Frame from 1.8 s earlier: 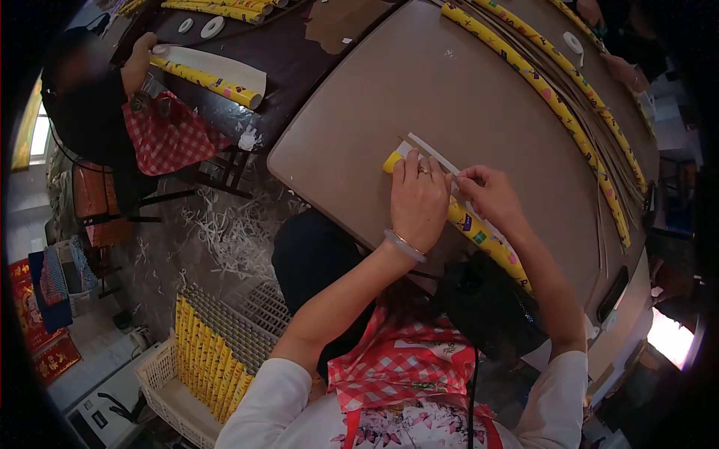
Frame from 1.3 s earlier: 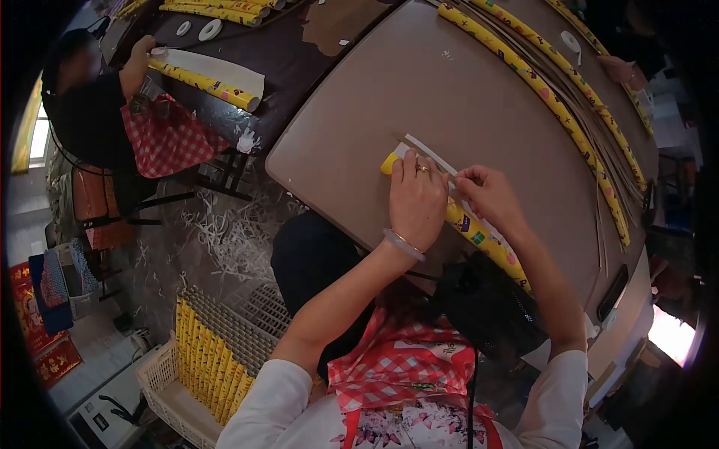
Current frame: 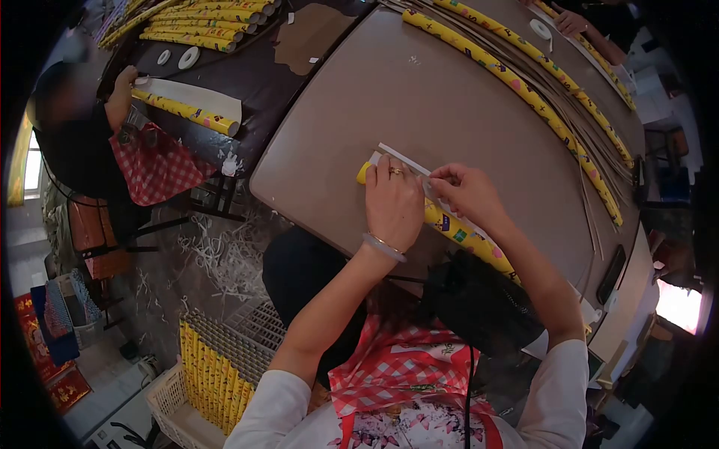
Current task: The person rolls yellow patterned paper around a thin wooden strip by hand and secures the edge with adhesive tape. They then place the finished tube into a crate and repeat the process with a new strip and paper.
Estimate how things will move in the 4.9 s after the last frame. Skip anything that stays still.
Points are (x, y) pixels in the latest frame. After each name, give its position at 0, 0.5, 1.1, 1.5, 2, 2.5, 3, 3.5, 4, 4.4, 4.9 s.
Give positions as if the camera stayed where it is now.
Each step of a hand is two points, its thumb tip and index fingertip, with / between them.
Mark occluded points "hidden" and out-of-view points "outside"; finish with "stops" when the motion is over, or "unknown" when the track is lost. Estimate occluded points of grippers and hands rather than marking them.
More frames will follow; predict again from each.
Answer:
yellow patterned paper roll: (460, 230) (465, 234) (468, 235) (470, 238) (475, 244) (482, 247) stops
thin wooden strip: (472, 208) (477, 212) (480, 211) (482, 210) (490, 211) (496, 219) stops
white tape backing strip: (430, 187) (432, 189) (436, 192) (450, 206) (508, 240) hidden hidden hidden hidden hidden hidden
left hand: (417, 179)/(406, 169) (415, 178)/(402, 165) (416, 179)/(401, 164) (413, 177)/(399, 164) (413, 178)/(398, 164) (434, 176)/(401, 167) (438, 182)/(398, 168) (439, 186)/(401, 176) stops
right hand: (435, 182)/(435, 181) (435, 184)/(434, 182) (438, 187)/(432, 182) (455, 184)/(442, 186) (505, 217)/(492, 208) (509, 232)/(496, 223) (509, 233)/(497, 223) (507, 228)/(493, 221) stops

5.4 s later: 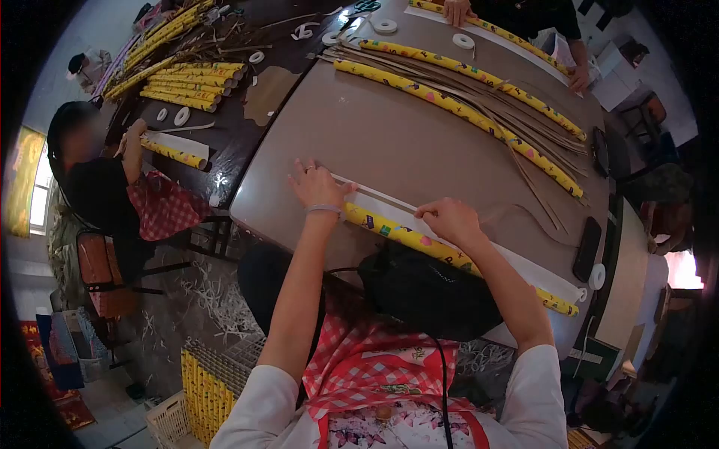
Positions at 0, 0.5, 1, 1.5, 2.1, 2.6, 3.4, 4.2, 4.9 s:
yellow patterned paper roll: (420, 239) (438, 245) (439, 246) (443, 249) (449, 252) (452, 253) (439, 247) (443, 252) (445, 254)
thin wooden strip: (428, 213) (446, 219) (447, 219) (451, 225) (455, 228) (461, 228) (449, 222) (451, 229) (453, 230)
white tape backing strip: hidden (422, 223) (452, 234) (492, 245) (571, 288) (566, 324) stops
left hand: (349, 189)/(323, 176) (399, 205)/(396, 206) stops
right hand: (429, 215)/(421, 217) (429, 217)/(419, 216) (461, 252)/(468, 238) (497, 248)/(497, 238) (596, 301)/(596, 298) (520, 244)/(519, 233) (524, 240)/(528, 237) (520, 257)/(522, 256) (517, 257)/(520, 256)

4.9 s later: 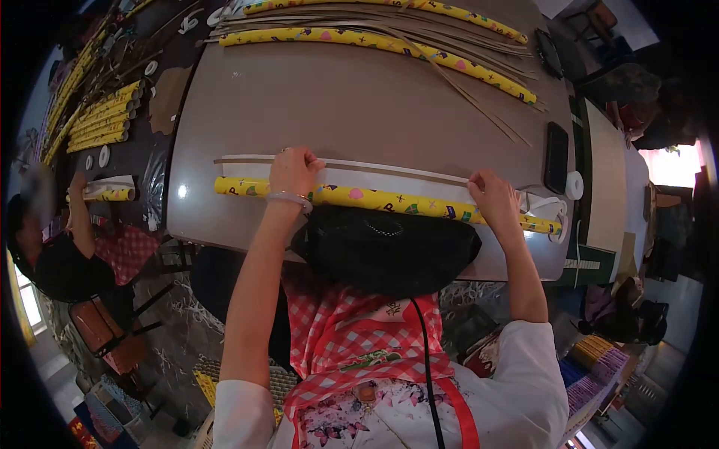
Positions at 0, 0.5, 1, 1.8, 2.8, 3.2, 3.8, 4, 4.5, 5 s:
yellow patterned paper roll: (384, 201) (384, 200) (406, 202) (374, 195) (391, 200) (389, 200) (384, 197) (384, 197) (405, 205) (415, 202)
thin wooden strip: (386, 173) (387, 173) (409, 174) (376, 169) (393, 173) (392, 173) (387, 170) (387, 169) (409, 177) (415, 174)
left hand: (321, 163)/(311, 164) (321, 162)/(310, 164) (318, 162)/(306, 161) (322, 163)/(312, 162) (317, 163)/(305, 160) (320, 163)/(312, 162) (339, 167)/(326, 160) (340, 168)/(328, 163) (334, 172)/(325, 170) (456, 185)/(447, 180)
right hand: (471, 184)/(476, 182) (473, 184)/(476, 182) (462, 176)/(459, 170) (373, 180)/(349, 170) (485, 200)/(467, 192) (469, 194)/(452, 182) (396, 175)/(369, 171) (424, 181)/(405, 179) (509, 208)/(506, 199) (500, 185)/(502, 184)

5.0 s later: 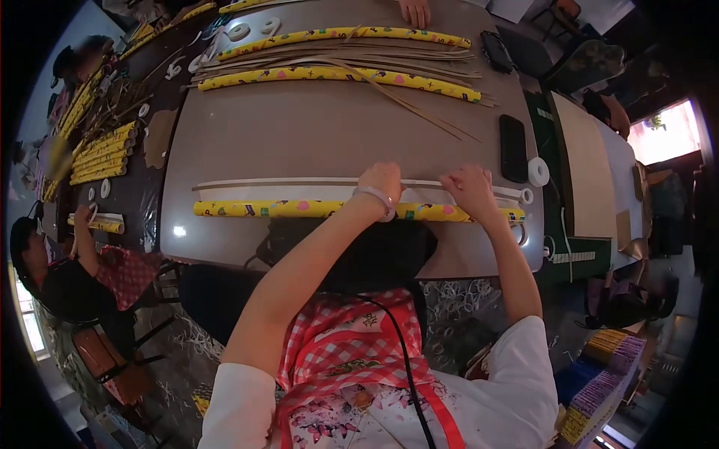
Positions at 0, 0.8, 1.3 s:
thin wooden strip: (362, 183) (381, 182) (382, 182)
right hand: (446, 181)/(450, 181) (551, 198)/(555, 201) (560, 193)/(563, 190)

